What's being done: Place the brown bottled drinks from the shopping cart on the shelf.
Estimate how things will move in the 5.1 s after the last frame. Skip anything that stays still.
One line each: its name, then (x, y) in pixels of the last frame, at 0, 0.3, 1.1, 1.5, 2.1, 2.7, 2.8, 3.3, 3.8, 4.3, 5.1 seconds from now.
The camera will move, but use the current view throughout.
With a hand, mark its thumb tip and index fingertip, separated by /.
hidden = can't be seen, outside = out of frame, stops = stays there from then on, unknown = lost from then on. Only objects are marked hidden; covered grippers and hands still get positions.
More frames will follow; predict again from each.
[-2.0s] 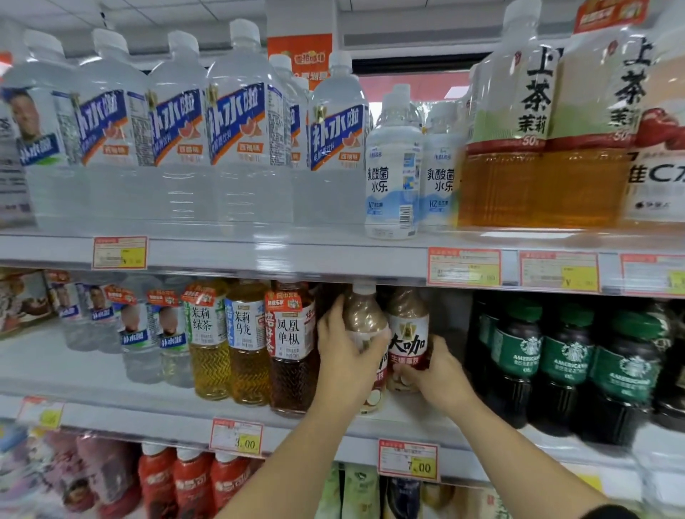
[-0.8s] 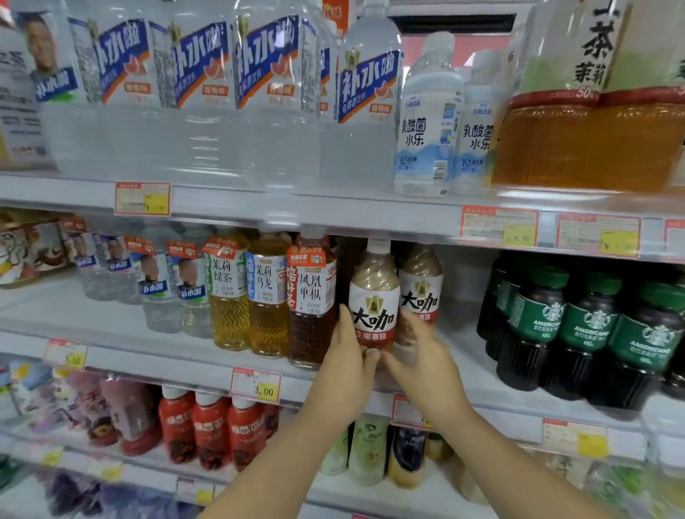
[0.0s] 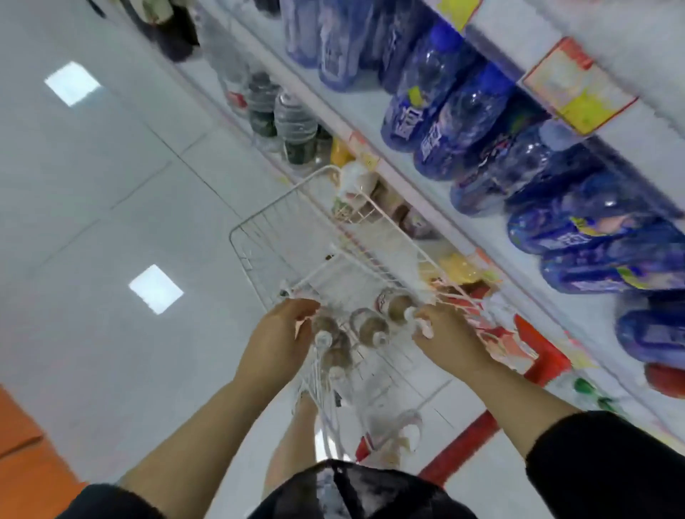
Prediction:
brown coconut latte bottle: (397, 306) (394, 304) (444, 312) hidden hidden hidden hidden hidden hidden hidden hidden
brown coconut latte bottle: (324, 330) (324, 324) (354, 304) outside hidden hidden hidden hidden hidden hidden hidden
left hand: (306, 318)/(319, 303) (313, 320)/(323, 307) (353, 311)/(367, 301) outside unknown
right hand: (413, 329)/(410, 316) (397, 319)/(402, 302) (435, 312)/(438, 308) unknown

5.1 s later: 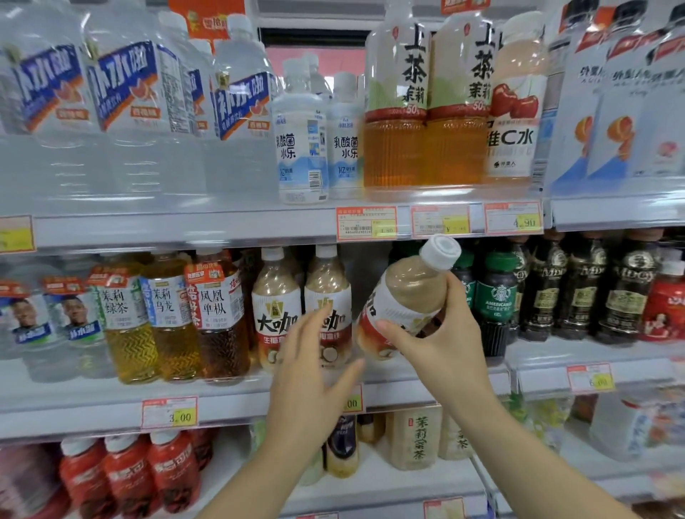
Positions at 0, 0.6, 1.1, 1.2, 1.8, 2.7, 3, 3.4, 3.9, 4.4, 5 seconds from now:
brown coconut latte bottle: (276, 310) (281, 309) (282, 309) (281, 308) (282, 302) (285, 309) (281, 292) stops
brown coconut latte bottle: (405, 300) (375, 304) (372, 302) (373, 302) (368, 290) stops
left hand: (364, 357)/(331, 297) (320, 348)/(266, 298) (316, 353)/(269, 299) (315, 354)/(270, 300) (334, 334)/(305, 287) (300, 336)/(262, 291) (270, 416)/(263, 373) outside outside outside outside
right hand: (375, 320)/(415, 269) (354, 313)/(390, 264) (367, 348)/(363, 310) (374, 354)/(359, 319) (364, 339)/(354, 297) (325, 348)/(342, 292) (314, 416)/(306, 393) outside outside outside outside

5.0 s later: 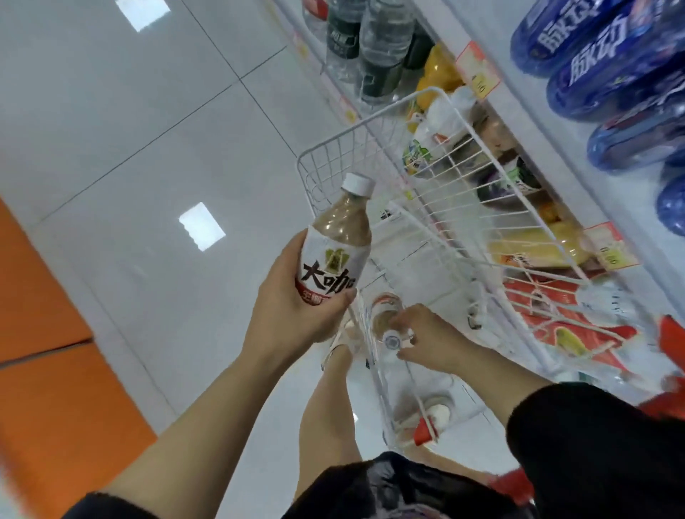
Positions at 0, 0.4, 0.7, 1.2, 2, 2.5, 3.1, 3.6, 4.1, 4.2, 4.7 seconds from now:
brown coconut latte bottle: (336, 246) (349, 256) outside hidden hidden hidden hidden hidden hidden hidden hidden
brown coconut latte bottle: (387, 320) (414, 309) outside hidden hidden hidden hidden hidden hidden hidden hidden
left hand: (357, 295)/(325, 230) (371, 307)/(334, 237) (654, 350)/outside unknown
right hand: (394, 349)/(380, 329) (422, 317)/(413, 300) (680, 328)/outside unknown

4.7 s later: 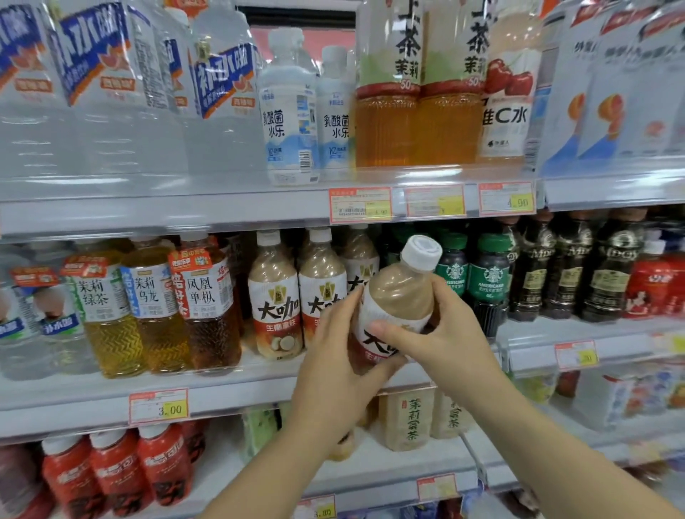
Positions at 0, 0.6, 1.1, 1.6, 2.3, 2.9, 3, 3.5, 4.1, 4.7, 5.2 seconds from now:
brown coconut latte bottle: (394, 307) (370, 293) (367, 294) (368, 293) (369, 290) (381, 285) stops
green-capped Starbucks Americano bottle: (489, 286) (489, 286) (489, 286) (489, 286) (489, 286) (487, 287) (490, 286) (498, 309) (443, 318) (435, 315) (441, 309)
green-capped Starbucks Americano bottle: (451, 276) (451, 276) (451, 276) (451, 276) (451, 276) (451, 276) (451, 276) (451, 276) (446, 284) (435, 275) (427, 270)
left hand: (408, 354)/(373, 284) (316, 332)/(300, 280) (320, 327)/(303, 264) (317, 330)/(304, 266) (319, 329)/(303, 265) (451, 319)/(444, 275) (456, 319)/(447, 277) (514, 342)/(495, 288) (465, 350)/(434, 298) (453, 346)/(425, 295) (455, 341)/(430, 289)
right hand: (370, 328)/(389, 279) (349, 293)/(378, 248) (355, 302)/(388, 240) (365, 307)/(365, 243) (369, 308)/(370, 248) (471, 289)/(497, 253) (474, 288)/(499, 254) (505, 307)/(494, 266) (447, 308)/(443, 273) (438, 297)/(432, 268) (428, 294)/(425, 267)

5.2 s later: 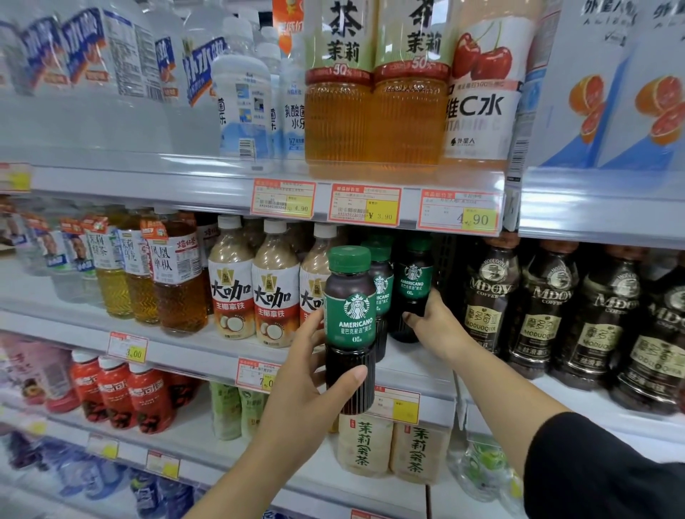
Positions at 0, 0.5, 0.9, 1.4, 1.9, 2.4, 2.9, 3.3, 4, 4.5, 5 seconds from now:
green-capped Starbucks Americano bottle: (351, 327) (408, 332) (423, 305) (416, 304) stops
dark MDOY coffee bottle: (661, 342) (661, 342) (661, 342) (661, 342) (661, 342) (661, 342) (661, 342) (661, 342) (678, 341) outside (569, 412)
left hand: (360, 368)/(337, 302) (419, 369)/(404, 305) (375, 330)/(356, 289) (374, 327)/(363, 276) (377, 322)/(366, 269) (377, 318)/(365, 267) (380, 319)/(369, 267) (497, 334)/(484, 274) (515, 338)/(468, 265) (684, 418)/(660, 308) (609, 442)/(582, 376)
right hand: (403, 313)/(414, 283) (394, 356)/(405, 302) (409, 330)/(431, 280) (397, 319)/(426, 283) (403, 333)/(427, 281) (406, 328)/(426, 276) (405, 329)/(431, 277) (569, 344)/(581, 311) (663, 329)/outside (680, 374)/outside (667, 364)/(683, 326)

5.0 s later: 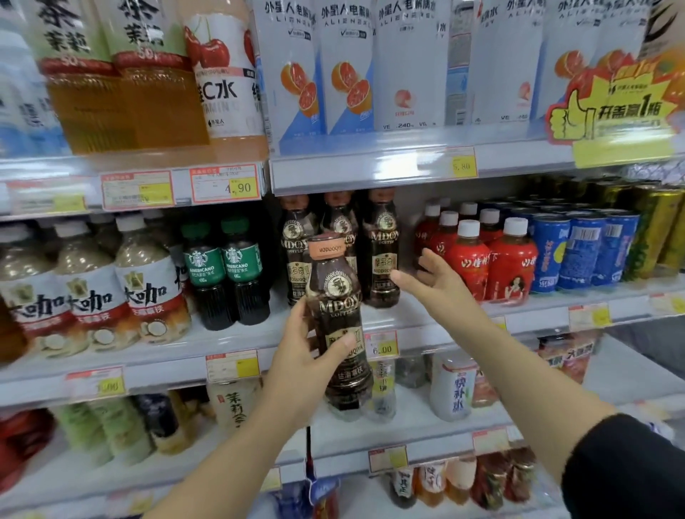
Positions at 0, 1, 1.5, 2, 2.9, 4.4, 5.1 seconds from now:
dark MDOY coffee bottle: (338, 321) (361, 295) (366, 286) (354, 293) (396, 272) (424, 252) (422, 229)
dark MDOY coffee bottle: (382, 248) (399, 244) (415, 239) (415, 239) (415, 239) (385, 255) (382, 253)
left hand: (356, 332)/(330, 291) (382, 302)/(345, 264) (384, 296)/(353, 260) (375, 300)/(340, 264) (416, 294)/(392, 246) (370, 288)/(381, 229) (340, 261)/(309, 212)
right hand: (389, 269)/(418, 242) (375, 267)/(371, 241) (403, 196)/(393, 202) (387, 213)/(384, 208) (443, 209)/(421, 206) (416, 241)/(433, 201) (378, 258)/(377, 208)

